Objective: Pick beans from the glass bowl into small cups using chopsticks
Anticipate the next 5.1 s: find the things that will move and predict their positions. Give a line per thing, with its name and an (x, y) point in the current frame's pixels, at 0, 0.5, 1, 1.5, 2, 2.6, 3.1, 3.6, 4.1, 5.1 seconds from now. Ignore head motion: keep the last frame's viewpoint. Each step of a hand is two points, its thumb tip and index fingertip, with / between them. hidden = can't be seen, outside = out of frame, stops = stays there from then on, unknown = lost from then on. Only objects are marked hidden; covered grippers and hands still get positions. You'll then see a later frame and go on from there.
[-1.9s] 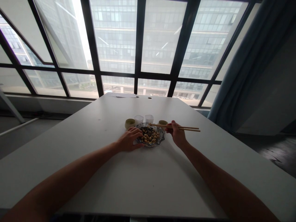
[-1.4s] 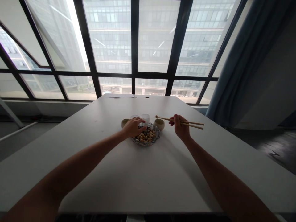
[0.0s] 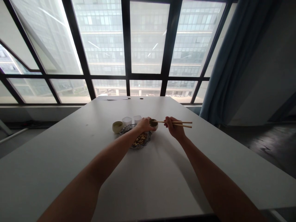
wooden chopsticks: (173, 123) (179, 123) (157, 140) (154, 133) (154, 131) (154, 130) (153, 131) (152, 132) (155, 128) (155, 135)
left hand: (155, 130)/(152, 121) (150, 123)/(147, 119) (128, 135)/(132, 131) (129, 137)/(131, 131) (129, 137)/(131, 131) (129, 137)/(130, 131) (129, 136)/(130, 132) (129, 136)/(130, 134) (120, 128)/(116, 120) (121, 131)/(115, 121)
right hand: (166, 117)/(165, 123) (172, 115)/(168, 121) (147, 131)/(153, 138) (147, 129)/(149, 135) (146, 128)/(148, 133) (146, 127)/(147, 133) (145, 129)/(146, 133) (144, 129)/(145, 133) (148, 124)/(148, 129) (145, 130)/(146, 133)

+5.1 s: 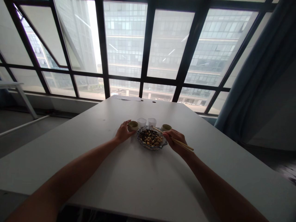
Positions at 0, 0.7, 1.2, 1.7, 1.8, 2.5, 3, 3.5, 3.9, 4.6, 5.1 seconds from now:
wooden chopsticks: (173, 140) (179, 132) (175, 134) (172, 132) (171, 131) (176, 135) (173, 136) (169, 136) (169, 135) (171, 136) (178, 131)
small clear plastic cup: (142, 122) (142, 122) (146, 119) (153, 120) (153, 119) (143, 117) (141, 121) stops
left hand: (135, 131)/(131, 120) (143, 124)/(137, 116) (144, 124)/(146, 113) (152, 125)/(153, 114) (152, 125)/(152, 114) (144, 121)/(142, 113) (143, 122)/(140, 118) (140, 132)/(144, 132) (141, 133)/(145, 134) (142, 133)/(142, 129) (142, 133)/(142, 128)
right hand: (164, 134)/(164, 137) (173, 126)/(170, 131) (169, 129)/(167, 131) (165, 128)/(163, 129) (166, 128)/(164, 129) (169, 128)/(167, 135) (165, 131)/(166, 137) (162, 131)/(164, 137) (163, 131)/(164, 135) (164, 131)/(165, 136) (174, 124)/(171, 130)

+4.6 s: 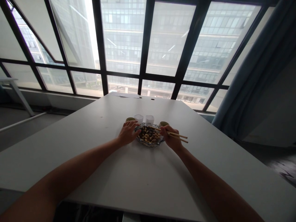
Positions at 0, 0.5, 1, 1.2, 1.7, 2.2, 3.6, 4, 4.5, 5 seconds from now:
wooden chopsticks: (168, 133) (175, 128) (170, 132) (174, 131) (169, 135) (178, 132) (180, 129) (174, 130) (173, 134) (173, 133)
small clear plastic cup: (139, 118) (139, 118) (139, 119) (140, 115) (153, 120) (146, 115) (141, 119) stops
left hand: (139, 130)/(139, 126) (140, 129)/(139, 125) (141, 121)/(136, 113) (141, 119)/(138, 109) (149, 126)/(151, 113) (143, 120)/(145, 110) (135, 124)/(136, 120) stops
right hand: (161, 128)/(162, 133) (171, 121)/(168, 127) (164, 127)/(164, 131) (168, 125)/(167, 129) (161, 130)/(161, 131) (173, 125)/(170, 127) (173, 122)/(170, 131) (167, 125)/(165, 131) (164, 128)/(166, 135) (165, 127)/(167, 135)

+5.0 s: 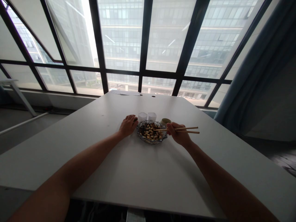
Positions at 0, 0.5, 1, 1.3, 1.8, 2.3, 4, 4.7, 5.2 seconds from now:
wooden chopsticks: (176, 130) (177, 128) (180, 126) (180, 126) (182, 125) (188, 124) (179, 128) (183, 125) (176, 134)
left hand: (137, 122)/(138, 119) (136, 122)/(135, 116) (136, 124)/(133, 114) (136, 123)/(132, 114) (143, 118)/(139, 110) (154, 119)/(155, 110) (138, 128)/(146, 124) (136, 122)/(133, 114) (135, 124)/(134, 113)
right hand: (167, 124)/(169, 132) (171, 121)/(170, 129) (176, 119)/(172, 126) (176, 119)/(172, 126) (179, 117)/(174, 125) (187, 116)/(180, 123) (172, 122)/(172, 129) (179, 117)/(175, 125) (169, 127)/(169, 134)

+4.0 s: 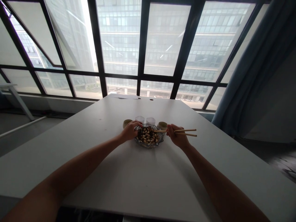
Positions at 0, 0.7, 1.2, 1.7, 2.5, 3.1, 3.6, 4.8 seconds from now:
wooden chopsticks: (174, 132) (178, 129) (171, 138) (172, 134) (180, 130) (181, 129) (185, 129) (173, 133)
left hand: (135, 131)/(143, 128) (133, 125)/(130, 118) (132, 128)/(131, 117) (131, 125)/(127, 118) (140, 120)/(143, 110) (144, 122)/(140, 115) (153, 123)/(154, 112) (149, 122)/(146, 116)
right hand: (167, 126)/(168, 133) (175, 120)/(170, 128) (163, 130)/(164, 138) (165, 128)/(166, 135) (175, 122)/(170, 130) (179, 120)/(173, 127) (184, 119)/(176, 126) (166, 127)/(165, 133)

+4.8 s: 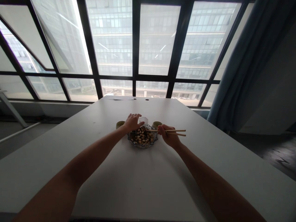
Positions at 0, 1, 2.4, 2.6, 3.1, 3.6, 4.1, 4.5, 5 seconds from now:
left hand: (143, 122)/(141, 116) (129, 128)/(133, 125) (126, 127)/(124, 120) (127, 124)/(125, 117) (146, 123)/(142, 115) (147, 124)/(149, 112) (145, 122)/(144, 114) (139, 123)/(137, 118) (129, 126)/(126, 119)
right hand: (159, 126)/(159, 133) (157, 127)/(157, 133) (162, 123)/(160, 128) (163, 123)/(160, 128) (166, 122)/(164, 127) (160, 125)/(159, 129) (162, 124)/(160, 130) (158, 125)/(157, 130) (158, 125)/(156, 130)

